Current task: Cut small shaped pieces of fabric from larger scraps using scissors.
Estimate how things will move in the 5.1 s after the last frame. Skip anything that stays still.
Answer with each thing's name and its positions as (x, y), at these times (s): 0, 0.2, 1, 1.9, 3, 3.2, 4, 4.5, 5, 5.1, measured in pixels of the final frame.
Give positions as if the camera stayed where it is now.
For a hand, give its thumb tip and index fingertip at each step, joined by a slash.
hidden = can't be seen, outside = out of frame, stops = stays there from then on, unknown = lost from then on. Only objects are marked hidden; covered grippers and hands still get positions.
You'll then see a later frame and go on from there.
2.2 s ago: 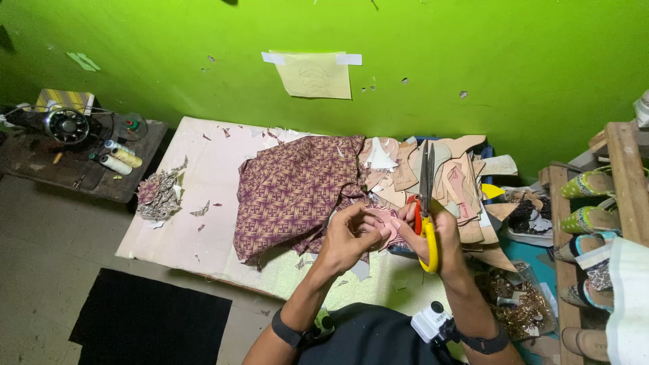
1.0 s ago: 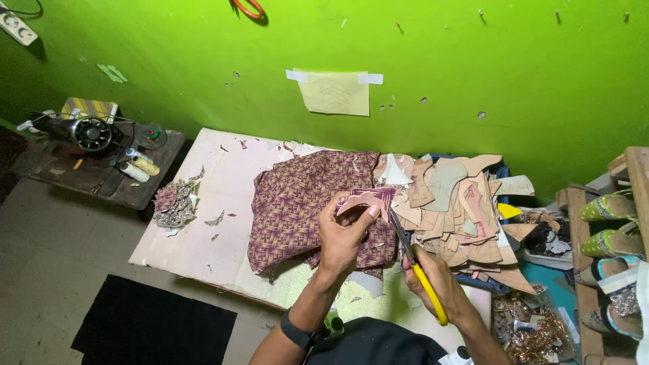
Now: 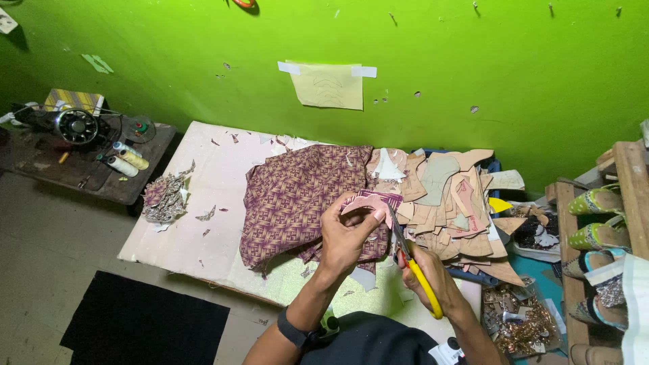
scissors with red and yellow handles: (408, 255) (407, 253) (407, 249) (418, 239) (422, 245) (413, 256) (406, 256) (406, 253) stops
small pink scalloped template: (369, 204) (368, 203) (373, 202) (362, 197) (373, 210) (372, 208) (374, 211) (373, 210) (380, 212) (381, 212)
small purple patterned fabric piece: (377, 199) (377, 198) (378, 196) (363, 191) (376, 205) (375, 202) (375, 205) (372, 203) (379, 204) (379, 204)
left hand: (380, 214)/(376, 204) (381, 214)/(375, 204) (384, 211)/(379, 203) (372, 208)/(367, 197) (381, 222)/(380, 212) (378, 219)/(379, 209) (381, 224)/(380, 213) (380, 222)/(379, 212) (387, 224)/(386, 214) (387, 224)/(387, 214)
right hand: (406, 272)/(405, 266) (408, 274)/(406, 267) (408, 270)/(403, 260) (420, 257)/(407, 254) (410, 256)/(412, 249) (405, 264)/(404, 263) (405, 267)/(395, 267) (402, 268)/(405, 271) (405, 265)/(395, 261) (406, 266)/(396, 262)

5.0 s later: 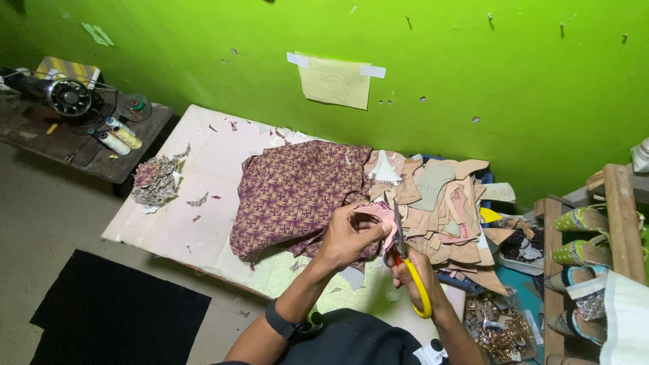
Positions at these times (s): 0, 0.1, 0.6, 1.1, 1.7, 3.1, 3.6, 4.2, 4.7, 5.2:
scissors with red and yellow handles: (402, 252) (402, 252) (409, 246) (433, 233) (401, 259) stops
small pink scalloped template: (381, 214) (382, 214) (380, 212) (391, 234) (373, 219) (373, 227) (377, 233) (385, 230) stops
left hand: (387, 226)/(386, 216) (387, 226)/(387, 216) (385, 224)/(386, 216) (390, 238)/(388, 233) (371, 218)/(371, 216) (372, 227)/(368, 220) (377, 234)/(372, 226) (386, 227)/(386, 222) (387, 229)/(386, 225) (386, 234)/(385, 228)
right hand: (402, 267)/(390, 263) (402, 269)/(391, 264) (397, 256)/(398, 259) (403, 243)/(415, 238) (399, 274)/(394, 270) (404, 283)/(407, 279) (401, 285)/(399, 267) (409, 273)/(393, 268) (406, 279)/(394, 275) (405, 279)/(396, 279)

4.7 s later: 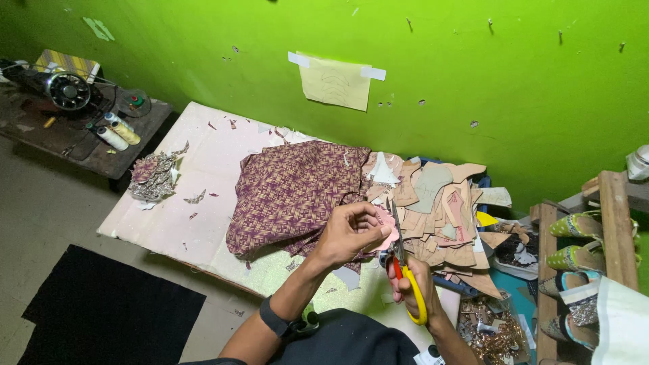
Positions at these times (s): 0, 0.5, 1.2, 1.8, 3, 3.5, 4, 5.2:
scissors with red and yellow handles: (401, 260) (402, 259) (423, 241) (404, 263) (400, 264) (399, 261) (400, 261) (405, 262)
small pink scalloped template: (386, 229) (387, 233) (385, 256) (374, 236) (374, 240) (380, 242) (381, 241) (376, 250)
left hand: (387, 229)/(386, 225) (386, 234)/(385, 228) (386, 245)/(385, 239) (375, 227)/(373, 219) (376, 231)/(370, 224) (382, 234)/(376, 225) (382, 232)/(378, 224) (379, 242)/(375, 233)
right hand: (404, 280)/(393, 275) (403, 279)/(394, 279) (393, 251)/(406, 245) (403, 276)/(394, 275) (396, 276)/(398, 279) (397, 273)/(391, 272) (401, 272)/(393, 277) (406, 275)/(399, 278)

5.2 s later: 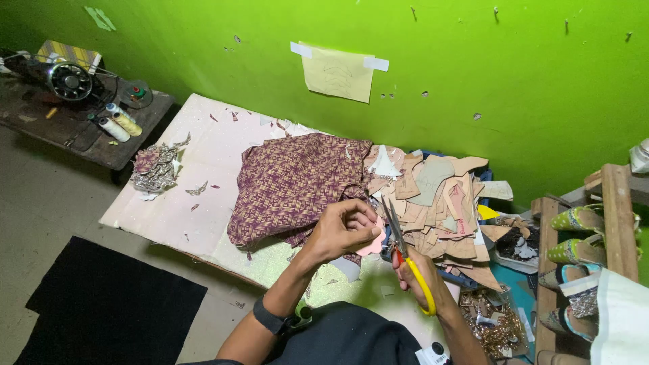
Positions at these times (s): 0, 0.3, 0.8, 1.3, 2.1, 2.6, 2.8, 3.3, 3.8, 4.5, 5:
scissors with red and yellow handles: (404, 252) (396, 256) (395, 260) (390, 268) (387, 265) (387, 263) (391, 259) (367, 284) (360, 291) (350, 282) (350, 282)
small pink scalloped template: (375, 240) (376, 244) (372, 248) (374, 252) (373, 251) (373, 248) (366, 247) (335, 253) (323, 275) (234, 300) (170, 303)
small purple patterned fabric piece: hidden hidden hidden hidden hidden hidden hidden hidden hidden (237, 305) (160, 308)
left hand: (378, 232)/(374, 223) (379, 236)/(375, 226) (376, 239)/(372, 231) (375, 246)/(373, 234) (376, 242)/(372, 231) (376, 239)/(372, 228) (367, 239)/(366, 226) (335, 245)/(336, 239) (321, 263)/(317, 260) (229, 290)/(225, 288) (136, 307)/(137, 304)
right hand: (405, 265)/(398, 269) (395, 270)/(390, 269) (391, 274)/(396, 281) (395, 283)/(382, 279) (383, 277)/(378, 270) (383, 275)/(380, 280) (380, 270)/(397, 277) (372, 300)/(383, 289) (374, 307)/(378, 299) (234, 303)/(242, 293) (171, 303)/(169, 295)

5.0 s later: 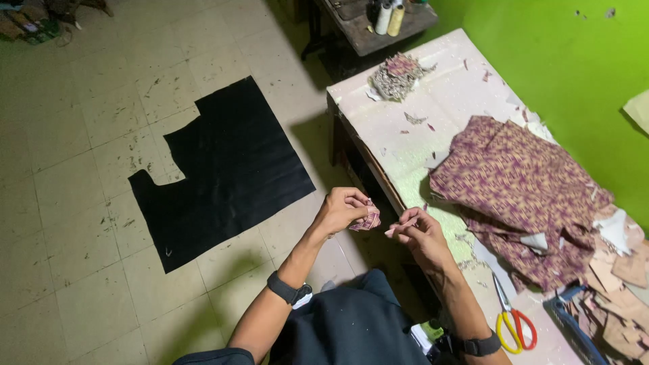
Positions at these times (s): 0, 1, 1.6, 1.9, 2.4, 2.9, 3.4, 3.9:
small pink scalloped template: (400, 226) (378, 107) (376, 82) (380, 76) (376, 77) (375, 73) (402, 124) (434, 231)
small purple patterned fabric piece: (367, 217) (365, 109) (363, 82) (363, 76) (362, 66) (369, 67) stops
large purple and gold patterned cloth: (517, 191) (517, 191) (517, 191) (517, 191) (517, 191) (517, 191) (517, 191) (496, 177)
left hand: (372, 209)/(368, 205) (358, 104)/(357, 109) (354, 75)/(351, 76) (353, 71)/(353, 66) (354, 63)/(347, 66) (367, 67)/(368, 68) (399, 112)/(397, 114) (422, 195)/(422, 169)
right hand: (400, 227)/(402, 219) (378, 107)/(376, 111) (377, 82)/(374, 86) (376, 73)/(375, 75) (382, 74)/(379, 73) (385, 70)/(383, 71) (413, 127)/(408, 129) (447, 235)/(442, 233)

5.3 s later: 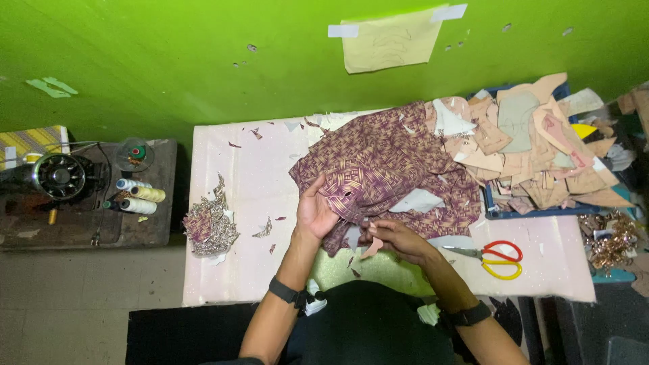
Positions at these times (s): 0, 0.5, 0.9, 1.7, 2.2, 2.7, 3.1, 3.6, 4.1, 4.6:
small pink scalloped template: (372, 246) (362, 220) (378, 213) (432, 195) (414, 216) (370, 223) (362, 214) stops
left hand: (322, 174)/(341, 168) (329, 162)/(354, 154) (308, 160)/(331, 151) (326, 193)/(337, 187) (349, 211)/(358, 196) (353, 224)/(364, 204) (356, 226)/(365, 200) (352, 229)/(358, 197) (358, 223)/(360, 199) (358, 224)/(359, 197)
right hand: (372, 227)/(362, 228) (371, 198)/(356, 198) (384, 195)/(376, 198) (430, 171)/(422, 174) (418, 203)/(413, 196) (379, 208)/(375, 198) (375, 205)/(372, 199) (373, 206)/(374, 201) (373, 207)/(377, 202) (373, 206)/(379, 201)

